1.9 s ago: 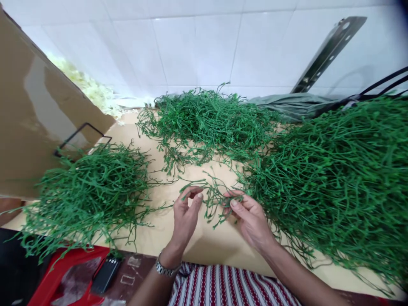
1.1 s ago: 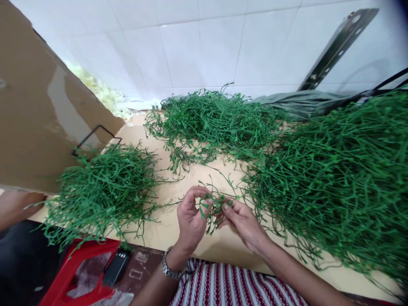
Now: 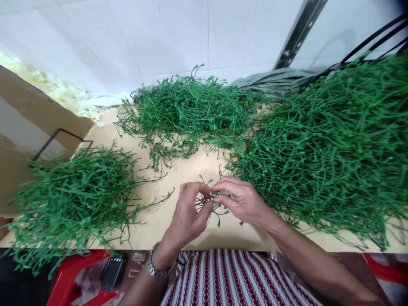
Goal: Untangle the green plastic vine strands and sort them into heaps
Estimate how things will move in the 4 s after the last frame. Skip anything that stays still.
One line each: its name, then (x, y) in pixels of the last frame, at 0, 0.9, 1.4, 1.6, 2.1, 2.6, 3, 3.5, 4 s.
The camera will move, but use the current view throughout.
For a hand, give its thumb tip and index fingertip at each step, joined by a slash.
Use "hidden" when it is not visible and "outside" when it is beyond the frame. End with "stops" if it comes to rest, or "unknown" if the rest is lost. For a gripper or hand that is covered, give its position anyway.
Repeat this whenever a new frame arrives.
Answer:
small bunch of green plastic vine strands: (209, 201) (214, 212) (213, 217) (210, 221) (197, 201) (201, 185) (211, 176) (215, 167) (205, 179)
forked green plastic sprig: hidden hidden hidden hidden (222, 219) (222, 219) (224, 218) (213, 193) hidden
left hand: (211, 200)/(210, 197) (211, 206)/(209, 214) (210, 217)/(208, 227) (204, 220)/(201, 235) (205, 212)/(209, 213) (181, 188)/(184, 178) (212, 229)/(225, 229) (210, 202)/(218, 199) (208, 190)/(209, 199)
right hand: (215, 196)/(210, 194) (218, 198)/(214, 200) (219, 221)/(228, 228) (229, 239)/(244, 249) (212, 197)/(209, 194) (211, 180)/(218, 190) (216, 172)/(218, 179) (224, 166)/(224, 172) (213, 180)/(212, 185)

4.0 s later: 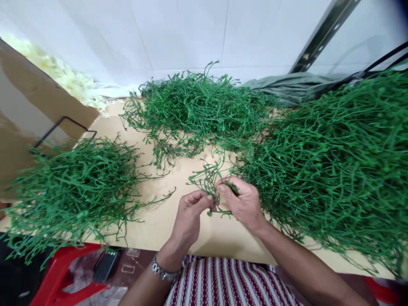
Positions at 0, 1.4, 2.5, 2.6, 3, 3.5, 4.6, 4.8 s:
small bunch of green plastic vine strands: (211, 183) (199, 189) (198, 191) (199, 191) (201, 194) (209, 180) (225, 169) (225, 173)
left hand: (213, 194)/(213, 205) (194, 196)/(196, 200) (201, 200)/(195, 198) (202, 202)/(194, 199) (205, 201)/(196, 204) (212, 178)/(207, 175) (223, 171)/(225, 170) (223, 177)/(225, 178)
right hand: (219, 185)/(217, 190) (209, 203)/(212, 203) (202, 210)/(203, 203) (200, 212)/(202, 202) (207, 202)/(203, 200) (212, 184)/(212, 186) (228, 170)/(228, 176) (228, 175)/(228, 180)

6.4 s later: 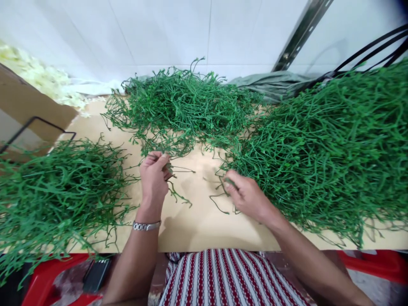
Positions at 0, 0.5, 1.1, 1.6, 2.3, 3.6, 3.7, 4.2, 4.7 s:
small bunch of green plastic vine strands: (169, 177) (177, 181) (206, 175) (211, 183) (210, 188) (207, 191) (206, 193) (203, 196) (208, 206)
left hand: (171, 156)/(161, 159) (175, 158)/(166, 159) (209, 158)/(201, 157) (213, 168)/(208, 166) (215, 180)/(209, 176) (214, 185)/(216, 186) (212, 185)/(214, 187) (209, 186)/(209, 193) (201, 197)/(206, 207)
right hand: (227, 185)/(224, 187) (234, 194)/(220, 192) (368, 86)/(367, 86) unknown

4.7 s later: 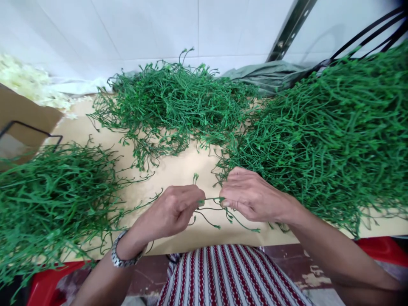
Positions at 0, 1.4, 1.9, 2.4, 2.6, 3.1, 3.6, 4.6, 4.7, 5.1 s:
small bunch of green plastic vine strands: (204, 207) (201, 196) (202, 200) (200, 205) (200, 206) (204, 225) (197, 211) (193, 204) (195, 202) (199, 205)
left hand: (197, 198)/(202, 209) (200, 183)/(199, 185) (204, 186)/(202, 195) (205, 189)/(204, 197) (207, 192)/(202, 201) (207, 218)/(198, 224) (208, 195)/(197, 202) (202, 185)/(202, 190) (201, 185)/(202, 189) (208, 190)/(205, 196)
right hand: (223, 200)/(232, 207) (212, 201)/(211, 197) (207, 195)/(200, 184) (209, 191)/(209, 195) (209, 193)/(211, 197) (216, 217)/(228, 221) (220, 184)/(219, 188) (208, 194)/(203, 186) (207, 194)/(202, 187) (205, 200)/(208, 195)

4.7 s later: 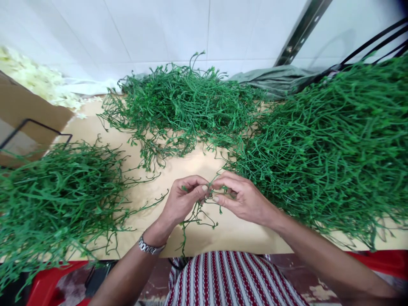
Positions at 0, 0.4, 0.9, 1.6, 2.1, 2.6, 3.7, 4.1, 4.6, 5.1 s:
small bunch of green plastic vine strands: (203, 204) (207, 208) (206, 206) (203, 204) (202, 203) (189, 199) (195, 198) (197, 199) (186, 190) (192, 191)
left hand: (210, 187)/(210, 191) (217, 192)/(213, 198) (216, 188)/(211, 197) (210, 181)/(209, 185) (210, 179)/(209, 181) (192, 160)/(189, 169) (199, 166)/(197, 172) (200, 168)/(199, 173) (193, 161)/(191, 167) (199, 165)/(196, 169)
right hand: (215, 197)/(210, 190) (213, 202)/(215, 198) (214, 192)/(212, 196) (213, 190)/(212, 192) (212, 188)/(208, 187) (205, 197)/(205, 201) (210, 185)/(207, 189) (213, 188)/(210, 192) (324, 118)/(313, 114) outside

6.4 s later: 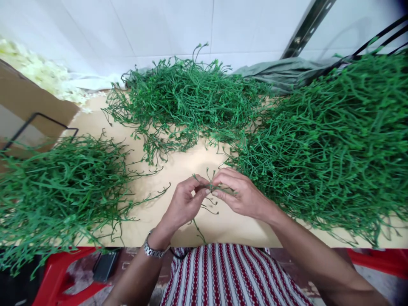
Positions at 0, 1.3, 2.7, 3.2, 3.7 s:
small bunch of green plastic vine strands: (208, 194) (207, 217) (206, 233) (217, 216) (218, 219)
left hand: (210, 189)/(211, 190) (207, 214)/(202, 221) (207, 221)/(207, 232) (210, 206)/(213, 214) (209, 208)/(217, 210)
right hand: (215, 192)/(214, 192) (218, 212)/(220, 219) (222, 222)/(231, 229) (221, 202)/(220, 215) (220, 212)/(214, 219)

